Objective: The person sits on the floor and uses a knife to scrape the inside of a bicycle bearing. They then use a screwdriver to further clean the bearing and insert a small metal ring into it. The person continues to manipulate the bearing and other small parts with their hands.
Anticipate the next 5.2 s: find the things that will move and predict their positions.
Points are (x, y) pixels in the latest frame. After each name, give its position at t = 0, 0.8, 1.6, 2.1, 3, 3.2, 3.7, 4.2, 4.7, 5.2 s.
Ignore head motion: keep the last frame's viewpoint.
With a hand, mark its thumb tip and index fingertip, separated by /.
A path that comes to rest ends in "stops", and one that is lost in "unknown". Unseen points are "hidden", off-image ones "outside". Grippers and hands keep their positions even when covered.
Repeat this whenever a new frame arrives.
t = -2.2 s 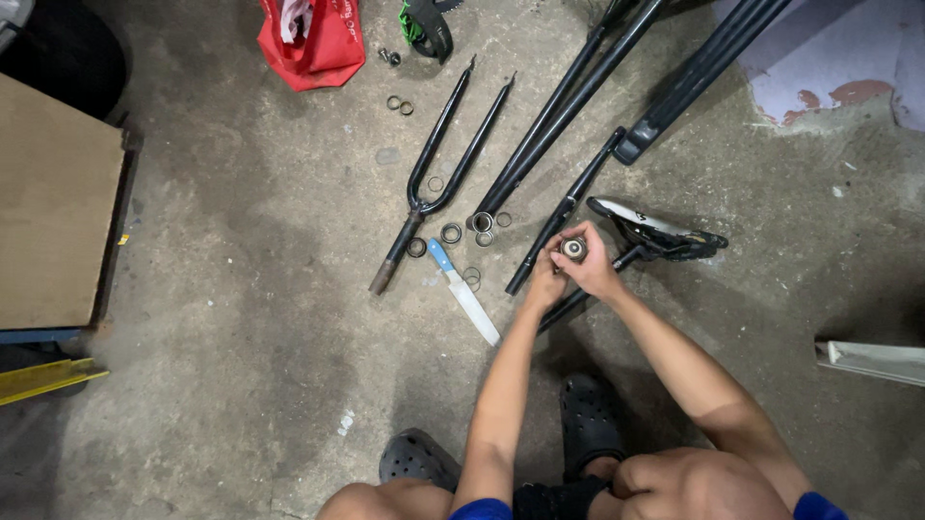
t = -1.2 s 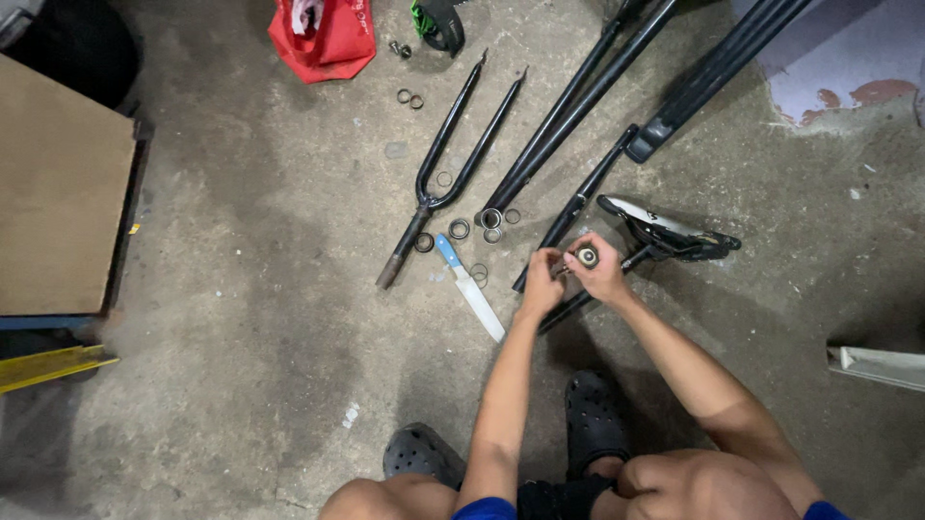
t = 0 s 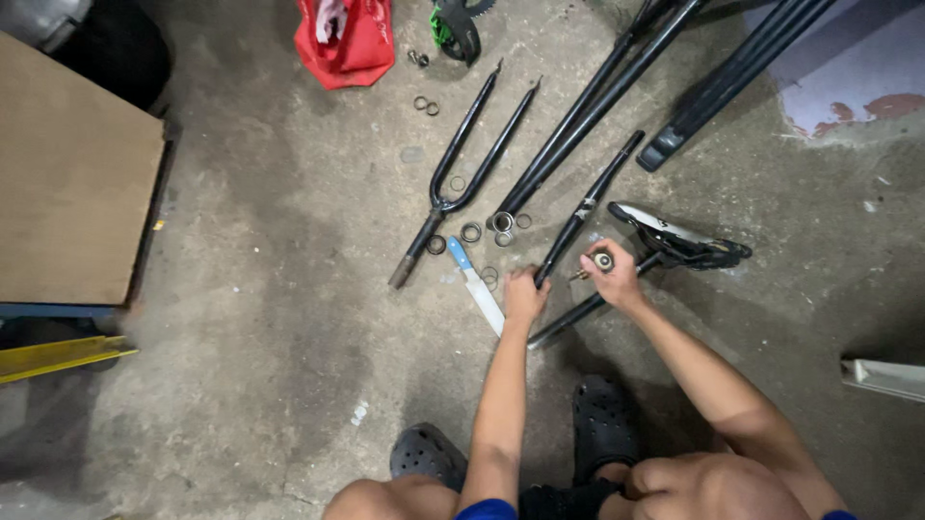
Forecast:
flag-patterned screwdriver handle: (600, 263) (855, 233) (712, 186) (718, 179) (758, 150) (833, 100) (787, 38) (750, 74) (737, 91) (744, 97)
black handlebar tube: (588, 207) (617, 225) (637, 207) (650, 227) (678, 202) hidden hidden hidden (662, 136) hidden
metal screwdriver shaft: (575, 276) (703, 216) hidden hidden hidden hidden hidden hidden hidden hidden
left hand: (551, 278)/(540, 265) (646, 221)/(632, 198) (656, 211)/(650, 183) (682, 210)/(668, 175) (704, 188)/(696, 171) (740, 161)/(736, 143) (732, 123)/(724, 115) (710, 144)/(721, 120) (702, 158)/(716, 122) (711, 170)/(720, 136)
right hand: (581, 256)/(589, 253) outside (712, 143)/(720, 146) (701, 157)/(709, 142) (733, 134)/(747, 112) (800, 79)/(814, 66) (768, 7)/(779, 10) (728, 40)/(750, 47) (725, 56)/(746, 67) (731, 59)/(747, 75)

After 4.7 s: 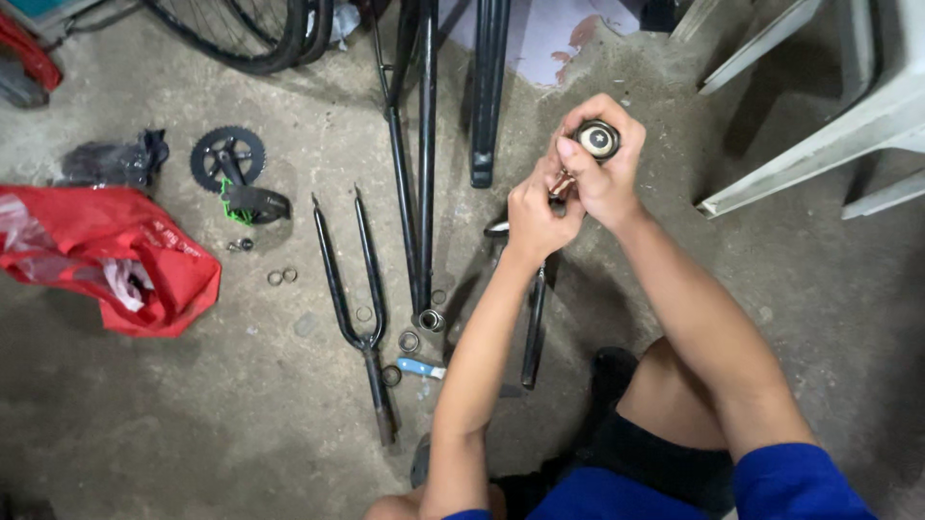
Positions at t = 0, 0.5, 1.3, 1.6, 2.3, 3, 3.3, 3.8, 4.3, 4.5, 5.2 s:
flag-patterned screwdriver handle: (585, 153) (591, 152) (585, 157) (580, 156) (576, 161) (570, 144) (564, 141) (594, 125) (603, 113) (606, 117) (601, 127)
black handlebar tube: (556, 205) hidden hidden hidden hidden (538, 195) (546, 187) (559, 174) (551, 194) (538, 184) (457, 217)
left hand: (577, 187)/(566, 160) (581, 183)/(566, 159) (574, 185)/(564, 182) (574, 185)/(559, 185) (559, 185)/(553, 183) (561, 192)/(547, 179) (563, 188)/(550, 137) (572, 185)/(574, 164) (573, 193)/(551, 169) (563, 178)/(552, 161) (448, 147)/(434, 143)
right hand: (562, 140)/(575, 133) (564, 137)/(578, 136) (565, 147)/(567, 145) (555, 141)/(562, 140) (564, 147)/(563, 142) (554, 133)/(555, 123) (548, 121)/(557, 118) (612, 83)/(603, 92) (639, 55)/(607, 87) (643, 57)/(611, 75) (629, 62)/(600, 86)

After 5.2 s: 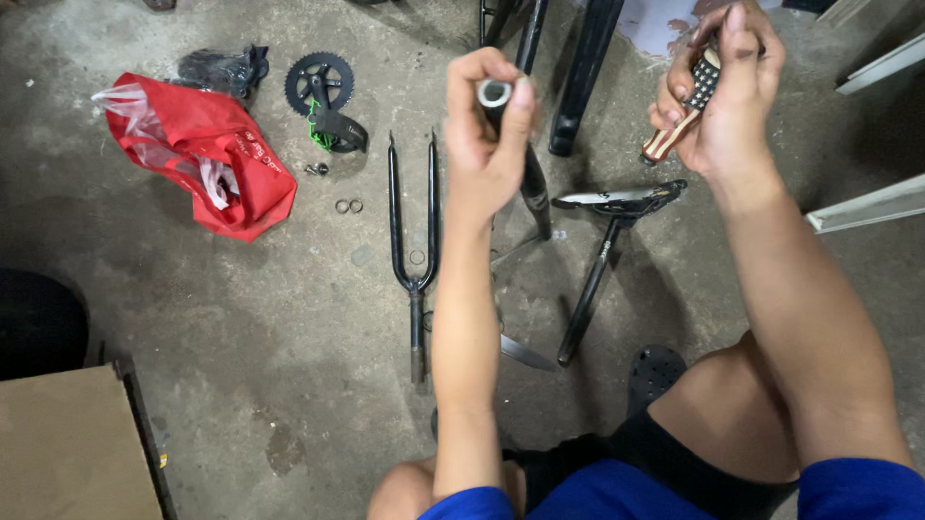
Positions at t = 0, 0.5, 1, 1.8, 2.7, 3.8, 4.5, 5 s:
flag-patterned screwdriver handle: (697, 92) (734, 67) (721, 68) (680, 77) (682, 80) (691, 74) (711, 115) (686, 90)
black handlebar tube: (523, 159) (596, 135) (655, 140) (631, 144) hidden (600, 152) (608, 160) (601, 148)
left hand: (530, 83)/(516, 75) (637, 127)/(624, 120) (688, 127)/(672, 97) (653, 130)/(644, 96) (655, 120)/(643, 117) (631, 136)/(603, 105) (539, 159)/(590, 80) (619, 156)/(609, 104)
right hand: (748, 19)/(707, 46) outside/(750, 35) (764, 17)/(745, 19) (676, 62)/(674, 45) (669, 75)/(666, 52) (711, 28)/(702, 38) (718, 76)/(710, 83) (727, 34)/(701, 46)

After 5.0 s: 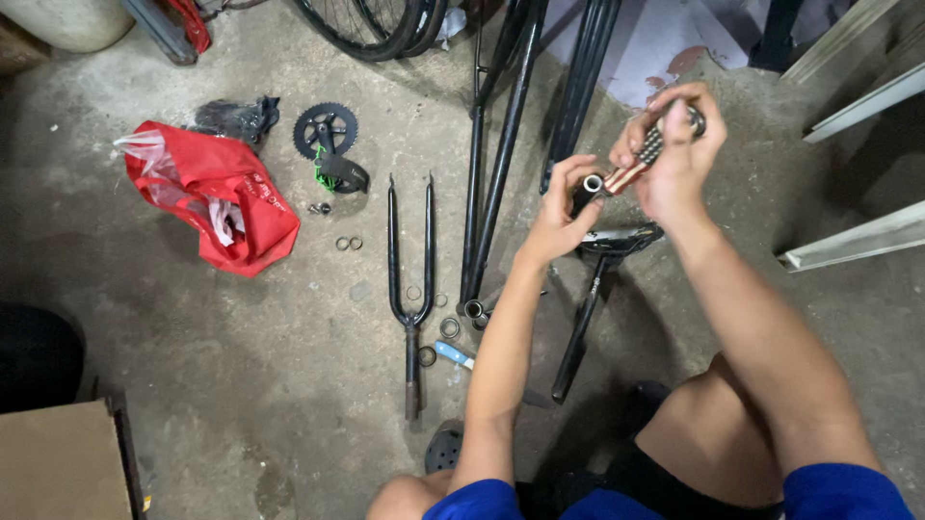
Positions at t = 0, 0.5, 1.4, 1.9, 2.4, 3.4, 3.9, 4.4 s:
flag-patterned screwdriver handle: (650, 149) (668, 151) (629, 182) (605, 208) (603, 213) (654, 180) (719, 162) (723, 164)
black handlebar tube: (584, 195) (550, 197) (594, 322) (588, 328) (601, 328) (615, 333) stops
metal screwdriver shaft: (542, 293) (542, 293) (542, 293) (542, 293) (542, 293) (543, 214) (619, 227) (581, 193)
left hand: (601, 203)/(591, 157) (558, 198)/(558, 186) (574, 251)/(584, 263) (569, 271)/(553, 265) (583, 269)/(573, 267) (527, 198)/(536, 196) (622, 232)/(621, 225) (566, 205)/(554, 198)
right hand: (680, 105)/(662, 112) (741, 91)/(681, 119) (669, 130)/(623, 149) (629, 156)/(594, 177) (618, 163)/(587, 185) (705, 128)/(655, 146) (802, 113)/(732, 135) (804, 122)/(735, 137)

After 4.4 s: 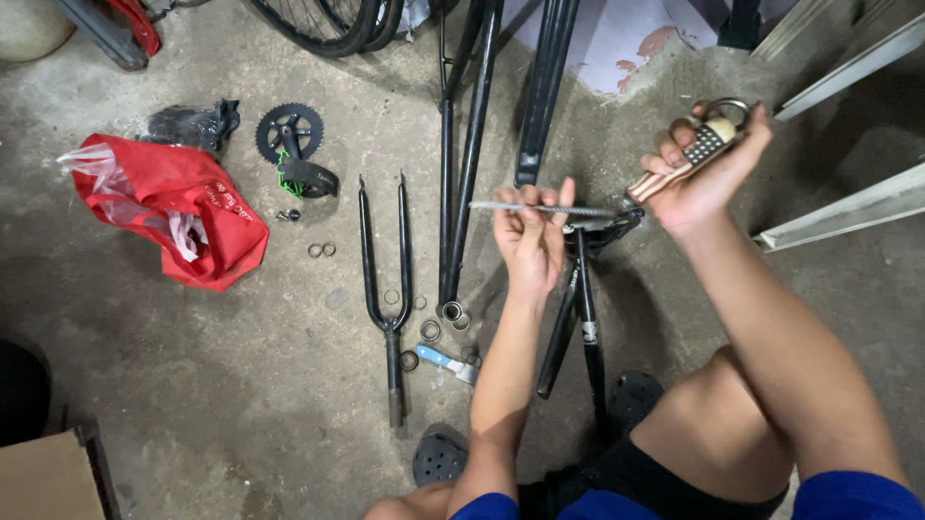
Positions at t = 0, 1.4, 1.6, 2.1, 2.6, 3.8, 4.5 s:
flag-patterned screwdriver handle: (692, 156) (682, 158) (683, 154) (702, 140) (706, 138) (702, 128) (636, 155)
metal screwdriver shaft: (542, 208) (562, 228) (555, 219) (570, 213) (590, 217) (622, 229) (561, 242)
left hand: (536, 207)/(523, 200) (570, 219)/(544, 228) (555, 215)/(539, 223) (557, 222)/(554, 220) (572, 241)/(568, 224) (610, 243)/(616, 250) (612, 218)/(584, 200)
right hand: (770, 110)/(702, 128) (747, 133)/(694, 139) (761, 124)/(700, 135) (792, 112)/(724, 116) (789, 95)/(719, 114) (764, 64)/(702, 109) (687, 104)/(654, 124)

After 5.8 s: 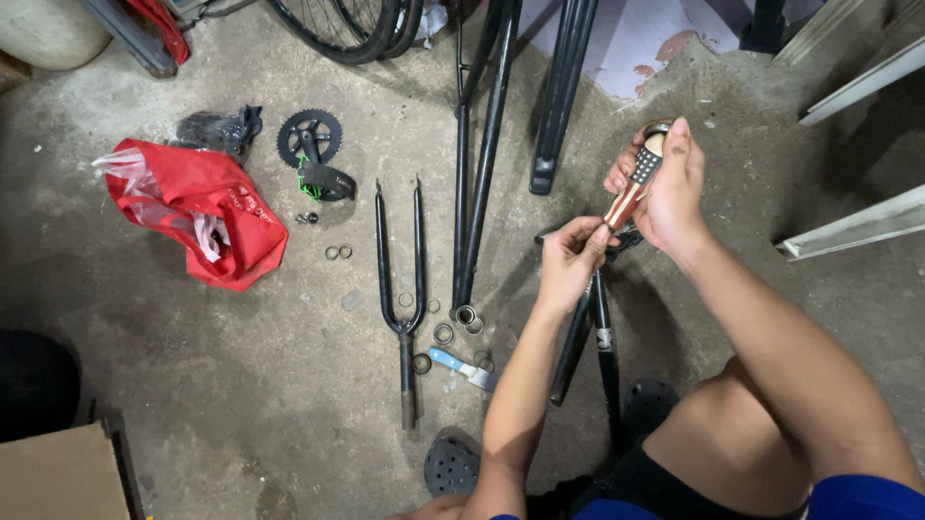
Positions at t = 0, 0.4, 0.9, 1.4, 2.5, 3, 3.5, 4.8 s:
metal screwdriver shaft: (587, 248) (586, 248) (586, 248) (598, 247) (597, 245) (597, 240) (567, 238) (581, 245)
left hand: (604, 229)/(612, 229) (603, 225)/(607, 226) (602, 225)/(609, 230) (610, 243)/(623, 234) (605, 237)/(609, 226) (592, 242)/(594, 252) (603, 241)/(594, 226) (586, 221)/(596, 259)
right hand: (684, 121)/(641, 143) (687, 119)/(642, 141) (682, 117)/(639, 139) (697, 108)/(648, 134) (689, 117)/(643, 139) (710, 110)/(658, 131) (673, 117)/(628, 143) (701, 137)/(651, 135)

